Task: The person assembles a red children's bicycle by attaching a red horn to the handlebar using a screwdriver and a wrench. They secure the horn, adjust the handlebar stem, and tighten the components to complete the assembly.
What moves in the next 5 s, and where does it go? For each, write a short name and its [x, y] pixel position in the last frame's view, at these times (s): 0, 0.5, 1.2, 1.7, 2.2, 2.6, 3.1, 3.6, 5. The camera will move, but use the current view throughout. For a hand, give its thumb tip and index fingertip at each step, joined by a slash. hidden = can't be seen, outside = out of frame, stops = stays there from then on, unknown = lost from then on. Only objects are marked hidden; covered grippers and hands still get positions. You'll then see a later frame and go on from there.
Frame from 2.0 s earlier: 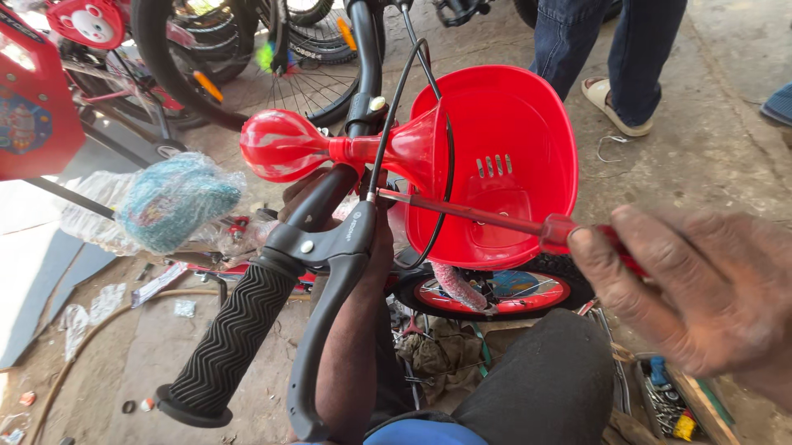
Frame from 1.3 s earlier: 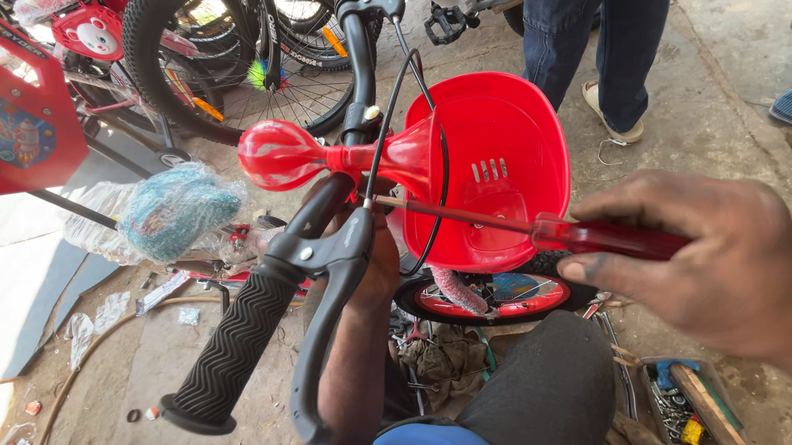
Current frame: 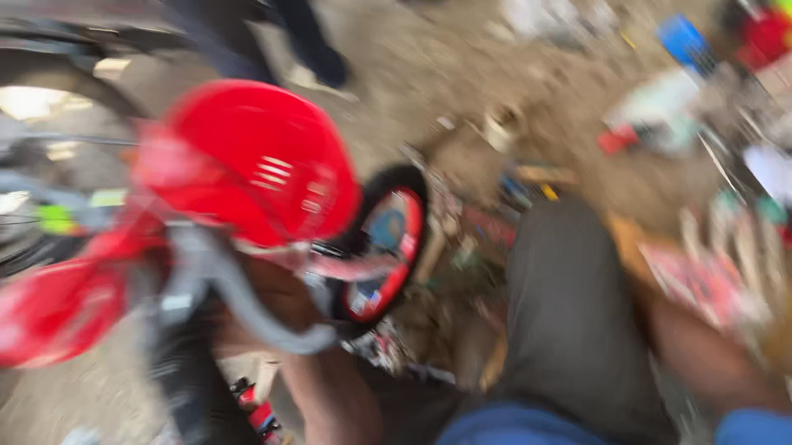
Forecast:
red-handled screwdriver: [573, 192] [671, 249] [406, 183] [267, 83] [262, 155] [343, 349] [281, 375] [383, 279] [304, 208]
red children's bicycle with basket and horn: [223, 253] [290, 234] [217, 332] [212, 339] [177, 329] [180, 332] [187, 330] [200, 335] [225, 310]
left hand: [208, 291]/[201, 266] [180, 293]/[193, 253] [212, 316]/[191, 307] [206, 330]/[166, 344] outside outside outside [226, 305]/[201, 313] [195, 274]/[192, 269]
right hand: [542, 247]/[545, 245] [646, 256]/[645, 255] [436, 190]/[419, 155] [278, 138]/[273, 122] [283, 181]/[287, 163] [294, 304]/[275, 292] [271, 320]/[248, 305] [361, 254]/[348, 227] [366, 206]/[300, 194]

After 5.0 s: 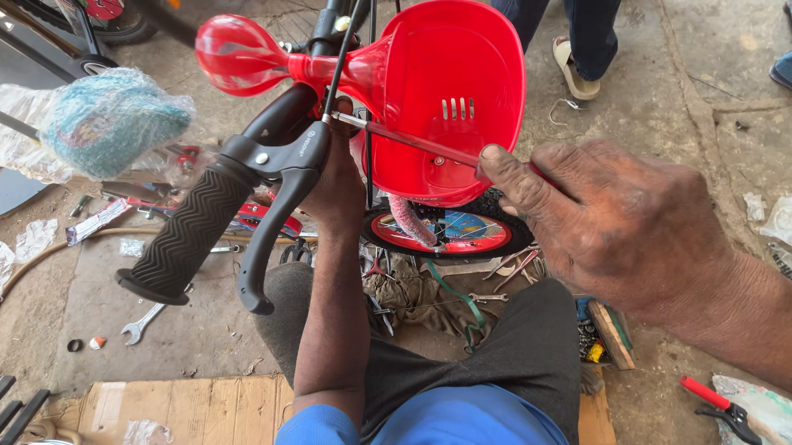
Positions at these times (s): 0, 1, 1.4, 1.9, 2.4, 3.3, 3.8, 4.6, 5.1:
red-handled screwdriver: [470, 161] [474, 163] [486, 151] [480, 168] [479, 168] [474, 166] [457, 167] [468, 183] [460, 171]
red children's bicycle with basket and horn: [328, 161] [324, 159] [329, 161] [325, 163] [324, 163] [318, 168] [307, 162] stops
left hand: [336, 113]/[339, 106] [322, 140]/[306, 110] [328, 139]/[320, 112] [323, 145]/[316, 112] [320, 148]/[312, 118] [299, 145]/[307, 113] [303, 153]/[292, 125] [298, 147]/[305, 124] [297, 146]/[299, 119]
right hand: [517, 214]/[483, 149] [504, 202]/[515, 167] [527, 184]/[529, 150] [525, 192]/[522, 165] [507, 202]/[517, 168] [516, 181]/[525, 154] [495, 203]/[494, 173] [502, 198]/[500, 174] [492, 196]/[504, 165]

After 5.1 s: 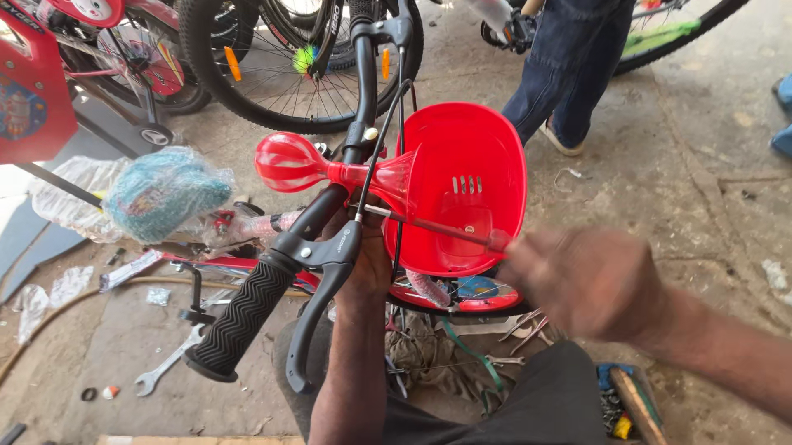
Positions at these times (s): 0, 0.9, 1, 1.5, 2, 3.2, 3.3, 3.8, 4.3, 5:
red-handled screwdriver: [483, 241] [488, 252] [487, 254] [483, 252] [485, 236] [486, 235] [488, 231] [490, 237] [512, 337] [471, 357]
red children's bicycle with basket and horn: [346, 225] [354, 229] [352, 234] [351, 232] [355, 228] [355, 224] [355, 223] [354, 225] [355, 235] [405, 230]
left hand: [339, 212]/[343, 189] [343, 210]/[354, 198] [347, 211]/[354, 199] [342, 209]/[352, 193] [347, 202]/[352, 187] [343, 198]/[357, 186] [350, 199]/[358, 184] [356, 199]/[358, 178] [193, 295]/[216, 246] [528, 186]/[494, 144]
right hand: [511, 263]/[522, 238] [526, 267]/[515, 251] [523, 272]/[522, 254] [515, 284]/[507, 255] [523, 262]/[512, 234] [518, 255]/[515, 237] [508, 260]/[524, 230] [533, 237]/[498, 222] [543, 359]/[506, 319] [471, 359]/[469, 352]

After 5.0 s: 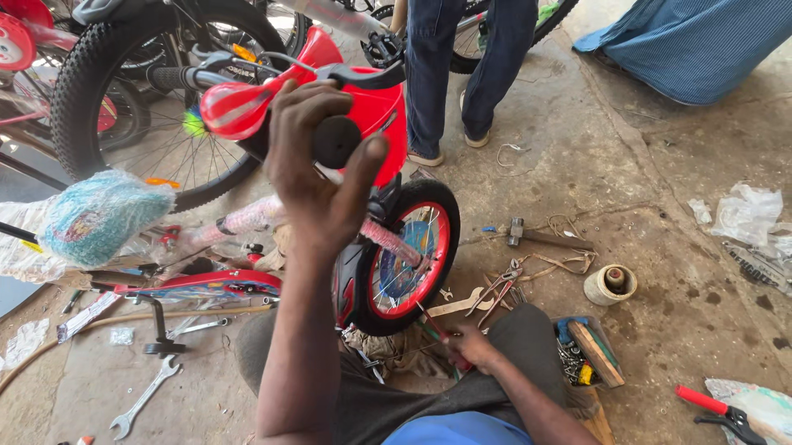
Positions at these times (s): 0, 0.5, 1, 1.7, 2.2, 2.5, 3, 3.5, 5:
red-handled screwdriver: [445, 339] [429, 358] stops
red children's bicycle with basket and horn: [309, 210] [295, 211] [280, 219] [306, 224] [267, 214] [248, 217] [264, 190] [247, 200] [253, 213]
large flat double-ended wrench: [455, 305] [455, 305] [455, 305] [455, 305] [455, 305] [455, 305] hidden hidden [553, 377]
left hand: [381, 139]/[343, 108] [168, 197]/[182, 197] [254, 198]/[251, 184] [273, 213]/[257, 184] [293, 219]/[263, 193] [287, 213]/[256, 195] [298, 195]/[261, 170] [294, 202]/[254, 177] [296, 224]/[258, 189]
right hand: [442, 339]/[440, 333] [436, 342]/[437, 341] [438, 358]/[441, 354] [394, 389]/[399, 379] [426, 405]/[433, 392] [418, 380]/[426, 375] [423, 335]/[430, 331] [433, 340]/[434, 333] [524, 361]/[527, 356]

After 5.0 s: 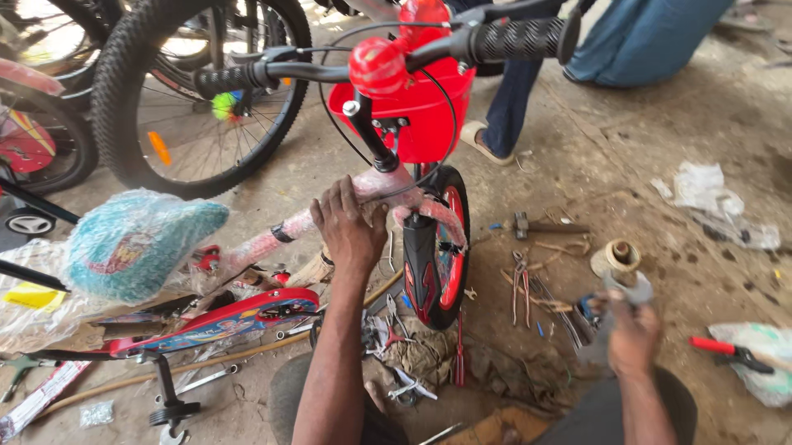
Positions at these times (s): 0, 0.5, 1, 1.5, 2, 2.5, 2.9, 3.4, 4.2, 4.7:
red children's bicycle with basket and horn: [353, 198] [352, 197] [352, 198] [353, 198] [350, 199] [349, 199] [344, 199] [347, 215] [360, 209] [349, 221]
large flat double-ended wrench: [619, 315] [507, 388] [482, 376] [472, 387] [470, 388] [444, 316] [388, 246] [438, 289] [499, 363] [415, 280]
left hand: [382, 210]/[345, 178] [380, 215]/[345, 182] [377, 216]/[344, 183] [377, 216]/[343, 183] [378, 218]/[343, 183] [231, 76]/[220, 77] [274, 70]/[236, 87] [294, 130]/[242, 134] [289, 133]/[243, 131] [294, 134]/[244, 142]
right hand: [607, 299]/[605, 296] [502, 333]/[493, 335] [470, 369]/[468, 369] [462, 381]/[460, 380] [462, 379]/[457, 377] [438, 311]/[429, 307] [381, 237]/[374, 230] [429, 286]/[420, 283] [474, 357]/[459, 350] [407, 265]/[398, 270]

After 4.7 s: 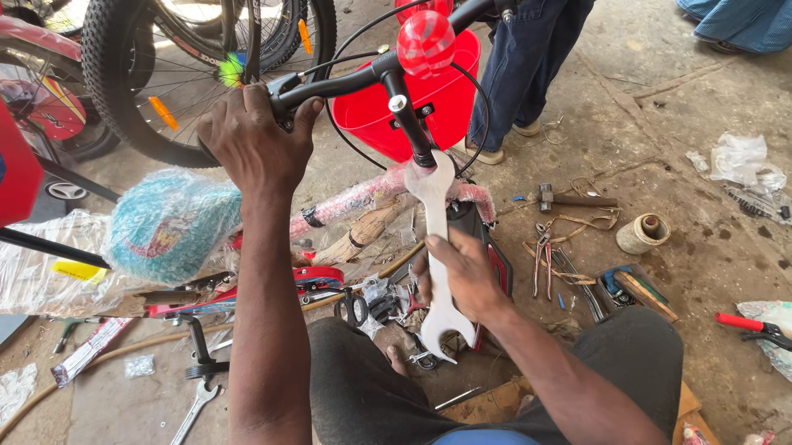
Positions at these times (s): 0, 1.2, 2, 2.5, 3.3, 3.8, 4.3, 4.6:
red children's bicycle with basket and horn: [371, 192] [376, 195] [391, 186] stops
large flat double-ended wrench: [438, 253] [523, 188] [515, 338] [511, 362] stops
red-handled slip-joint pliers: [542, 257] [542, 257] [542, 257] [542, 257] [517, 242] [498, 250] [484, 242] [468, 244]
left hand: [321, 103]/[271, 111] [326, 109]/[281, 118] [468, 188]/[463, 185] [491, 209]/[488, 203] [511, 235]/[514, 235] [488, 237]/[483, 241] [472, 229]/[468, 229] [388, 186]/[365, 171]
right hand: [432, 239]/[422, 242] [494, 194]/[489, 200] [532, 292]/[540, 292] [524, 272]/[537, 275] [533, 286]/[526, 271] [494, 298]/[485, 284] [468, 298]/[462, 286] [455, 304]/[437, 266]

